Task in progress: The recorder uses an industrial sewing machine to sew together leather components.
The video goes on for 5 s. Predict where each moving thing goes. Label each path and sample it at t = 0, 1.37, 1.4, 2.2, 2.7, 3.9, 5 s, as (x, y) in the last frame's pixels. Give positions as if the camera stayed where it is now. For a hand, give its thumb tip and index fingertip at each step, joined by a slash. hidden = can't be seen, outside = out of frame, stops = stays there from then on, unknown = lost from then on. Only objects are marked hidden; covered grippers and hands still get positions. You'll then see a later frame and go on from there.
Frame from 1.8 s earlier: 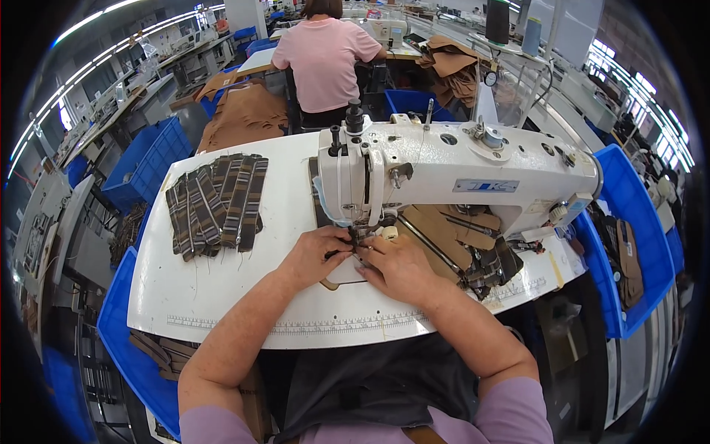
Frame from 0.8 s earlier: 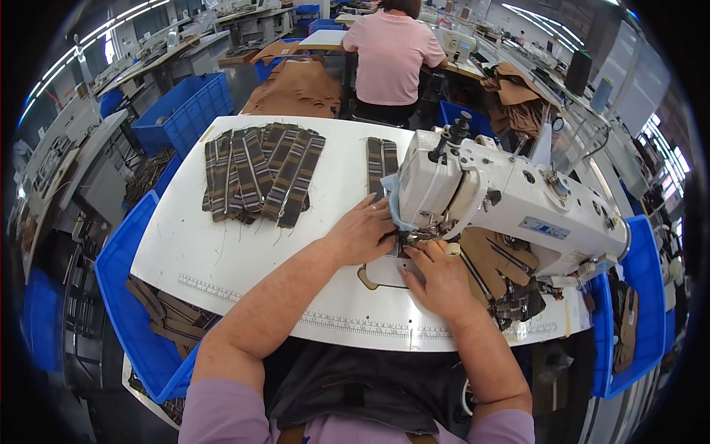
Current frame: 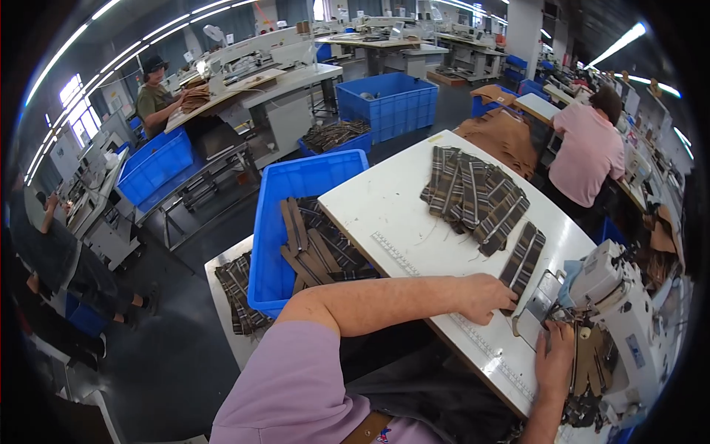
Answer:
stack of plaid zipper strips: (474, 198) (480, 205) (483, 206) (512, 178) (497, 194) (540, 180) (496, 297)
left hand: (486, 317)/(511, 306) (482, 194)/(463, 185) (486, 200)/(469, 190) (504, 207)/(503, 178) (488, 214)/(485, 184) (526, 208)/(523, 171) (492, 308)/(497, 291)
right hand: (543, 338)/(550, 325) (504, 216)/(518, 223) (500, 217)/(517, 223) (508, 195)/(541, 175) (493, 205)/(507, 186) (539, 191)/(545, 164) (473, 324)/(479, 300)

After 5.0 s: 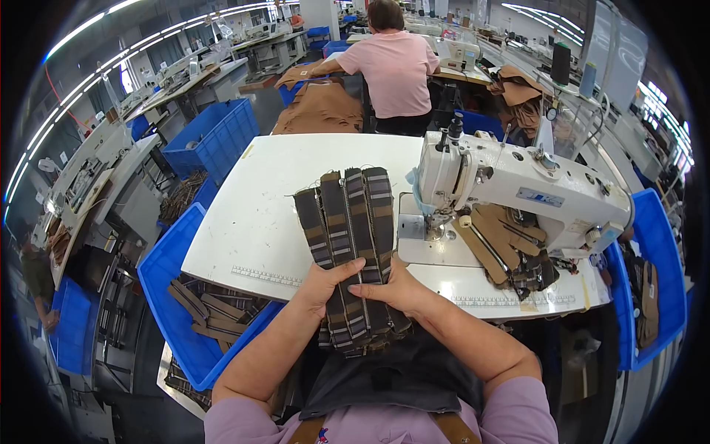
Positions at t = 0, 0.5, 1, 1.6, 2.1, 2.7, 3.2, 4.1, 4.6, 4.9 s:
stack of plaid zipper strips: (351, 253) (352, 192) (370, 229) (353, 228) (355, 231) (370, 227) (358, 252) (348, 250) (299, 293) (216, 368)
tan-backed zipper strip: hidden hidden hidden hidden (297, 230) (325, 217) (277, 242) hidden hidden hidden
left hand: (360, 261)/(359, 244) (363, 219)/(348, 186) (292, 270)/(310, 254) (284, 293)/(301, 271) (318, 293)/(303, 276) (331, 240)/(322, 232) (286, 260)/(264, 226) (311, 254)/(286, 224) (323, 346)/(299, 315) (258, 394)/(233, 371)
right hand: (351, 287)/(345, 262) (352, 238)/(341, 212) (371, 228)/(358, 224) (369, 232)/(350, 224) (356, 247)/(349, 231) (368, 228)/(359, 226) (356, 246)/(351, 238) (345, 256)/(342, 240) (303, 345)/(290, 317) (231, 405)/(209, 358)

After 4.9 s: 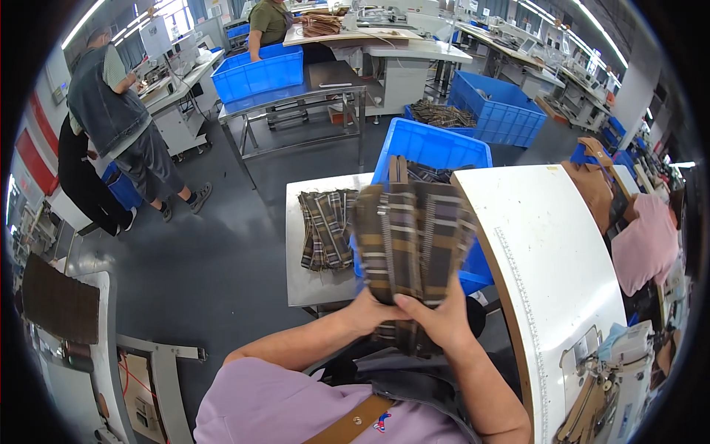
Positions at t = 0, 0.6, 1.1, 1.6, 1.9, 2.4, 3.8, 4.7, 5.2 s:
stack of plaid zipper strips: (413, 261) (293, 212) (350, 226) (343, 221) (343, 221) (343, 221) hidden hidden hidden
plaid zipper strip with tan backing: hidden hidden hidden hidden hidden hidden (582, 410) (561, 421) (537, 375)
left hand: (413, 316)/(419, 279) (305, 232)/(305, 219) (353, 234)/(336, 222) (349, 189)/(328, 169) (479, 215)/(478, 195) (584, 350)/(584, 351) (539, 395)/(554, 392) (528, 425)/(538, 424) (540, 372)/(557, 342)
right hand: (397, 300)/(426, 252) (410, 283)/(412, 263) (451, 330)/(449, 320) (466, 336)/(467, 326) (481, 350)/(480, 340) (573, 408)/(568, 408) (567, 433)/(576, 432) outside/(599, 427) (546, 386)/(564, 374)

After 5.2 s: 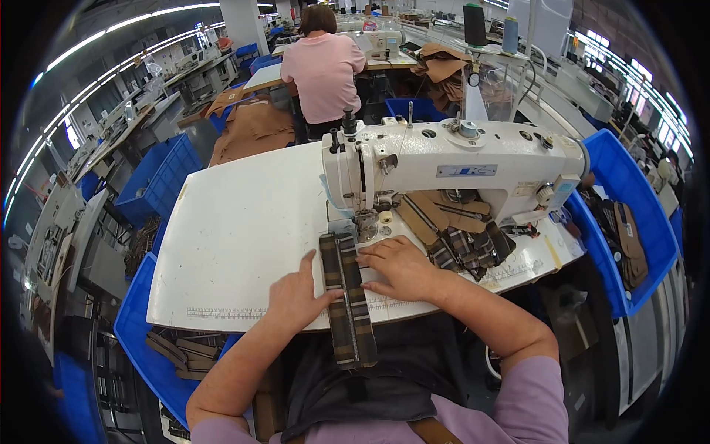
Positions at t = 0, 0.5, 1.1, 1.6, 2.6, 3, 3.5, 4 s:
plaid zipper strip with tan backing: (347, 300) (360, 301) (357, 297) (355, 297) (348, 241) (344, 217) (326, 204) (291, 228)
left hand: (342, 299)/(319, 266) (364, 289)/(356, 241) (358, 276)/(353, 235) (357, 274)/(354, 236) (358, 271)/(356, 239) (358, 267)/(356, 240) (354, 257)/(351, 230) (335, 241)/(348, 228)
right hand: (367, 287)/(361, 259) (370, 273)/(369, 244) (367, 270)/(367, 243) (367, 269)/(365, 241) (370, 267)/(364, 239) (369, 265)/(366, 240) stops

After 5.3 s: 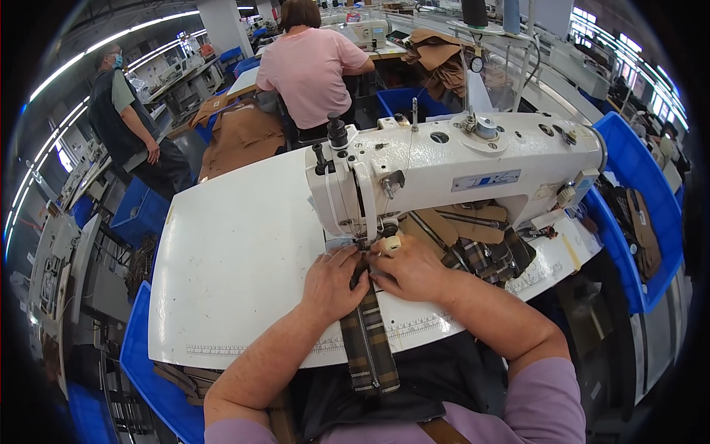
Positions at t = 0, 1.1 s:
plaid zipper strip with tan backing: (366, 322) (359, 274)

